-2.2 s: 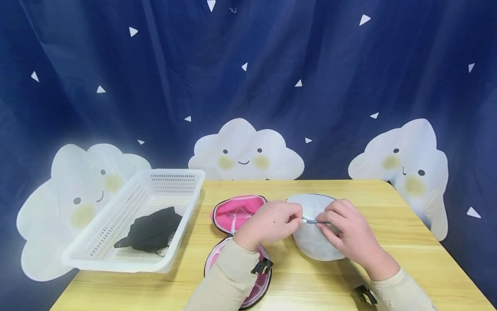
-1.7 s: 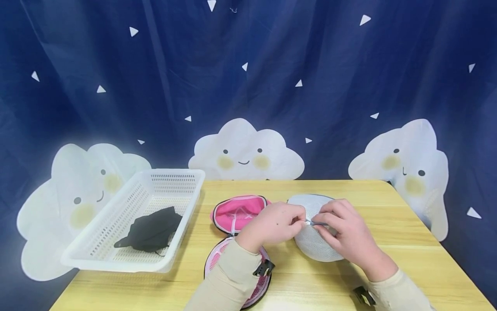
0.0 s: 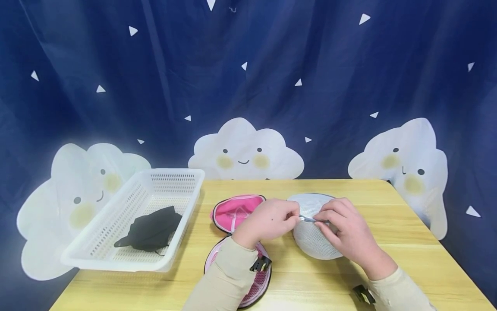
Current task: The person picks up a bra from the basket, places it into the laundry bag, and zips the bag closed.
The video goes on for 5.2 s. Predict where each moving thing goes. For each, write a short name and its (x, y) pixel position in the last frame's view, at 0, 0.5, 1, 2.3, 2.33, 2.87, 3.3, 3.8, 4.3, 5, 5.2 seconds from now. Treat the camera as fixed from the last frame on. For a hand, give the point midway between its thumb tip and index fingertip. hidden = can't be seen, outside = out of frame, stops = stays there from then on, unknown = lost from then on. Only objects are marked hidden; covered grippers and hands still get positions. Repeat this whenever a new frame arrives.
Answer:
left hand: (294, 221) (298, 224) (302, 227) (295, 224) (294, 224) (290, 220) (290, 220) (293, 222) (295, 223) (300, 227) (300, 227)

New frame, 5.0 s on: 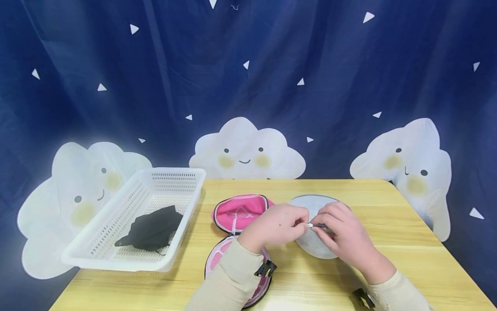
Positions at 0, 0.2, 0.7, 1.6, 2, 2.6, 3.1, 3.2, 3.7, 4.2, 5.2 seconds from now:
left hand: (301, 228) (302, 228) (297, 227) (295, 222) (300, 225) (304, 228) (304, 227) (304, 227) (299, 222) (295, 220) (295, 215)
right hand: (313, 226) (313, 226) (315, 228) (323, 222) (318, 223) (314, 224) (314, 224) (314, 224) (318, 223) (319, 222) (319, 230)

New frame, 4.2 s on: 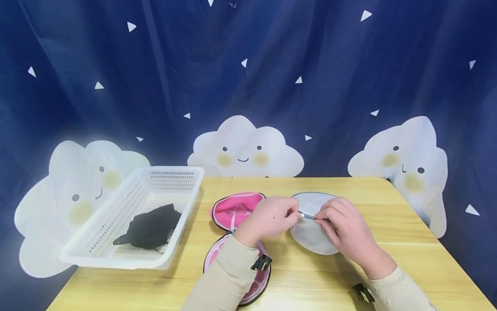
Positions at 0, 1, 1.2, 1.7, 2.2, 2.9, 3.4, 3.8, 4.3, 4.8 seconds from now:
left hand: (294, 218) (293, 212) (293, 216) (291, 216) (299, 217) (301, 224) (274, 216) (233, 208) (174, 182) (162, 202)
right hand: (317, 219) (316, 227) (318, 227) (322, 210) (325, 208) (320, 207) (271, 203) (255, 204) (261, 208) (268, 212)

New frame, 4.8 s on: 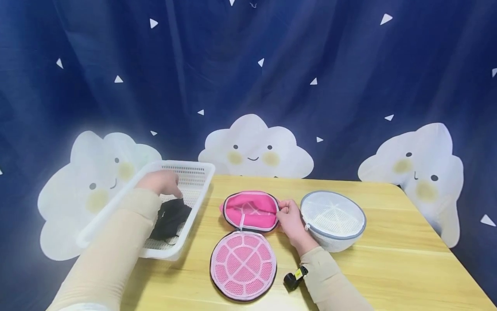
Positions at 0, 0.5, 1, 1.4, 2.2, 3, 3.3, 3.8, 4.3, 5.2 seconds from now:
black bra: (171, 219) (171, 219) (170, 221) (169, 223) (173, 218) (179, 197) (179, 187) (195, 164) (224, 160) (253, 183)
left hand: (173, 195) (171, 210) (168, 216) (166, 217) (170, 209) (174, 181) (172, 168) (181, 151) (206, 153) (237, 175)

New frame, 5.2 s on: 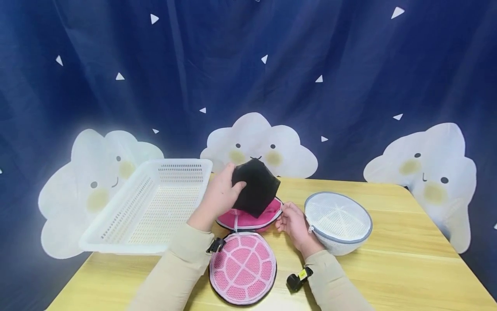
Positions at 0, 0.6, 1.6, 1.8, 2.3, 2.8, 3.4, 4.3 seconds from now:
black bra: (254, 187) (261, 198) (265, 205) (265, 204) (265, 204) (262, 203) (262, 201) (259, 198)
left hand: (239, 176) (248, 192) (255, 208) (256, 207) (260, 204) (254, 201) (253, 203) (248, 193)

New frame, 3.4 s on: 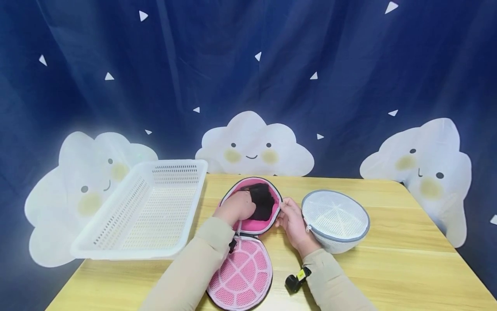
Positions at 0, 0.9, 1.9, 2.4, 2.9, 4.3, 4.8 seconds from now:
pink mesh laundry bag: (248, 232) (249, 229) (254, 226) (253, 218) (258, 226) (258, 224) (261, 221)
left hand: (250, 204) (244, 194) (226, 190) (218, 189) (231, 202) stops
right hand: (279, 207) (283, 202) (288, 197) (294, 189) (290, 195) (274, 239) (278, 230)

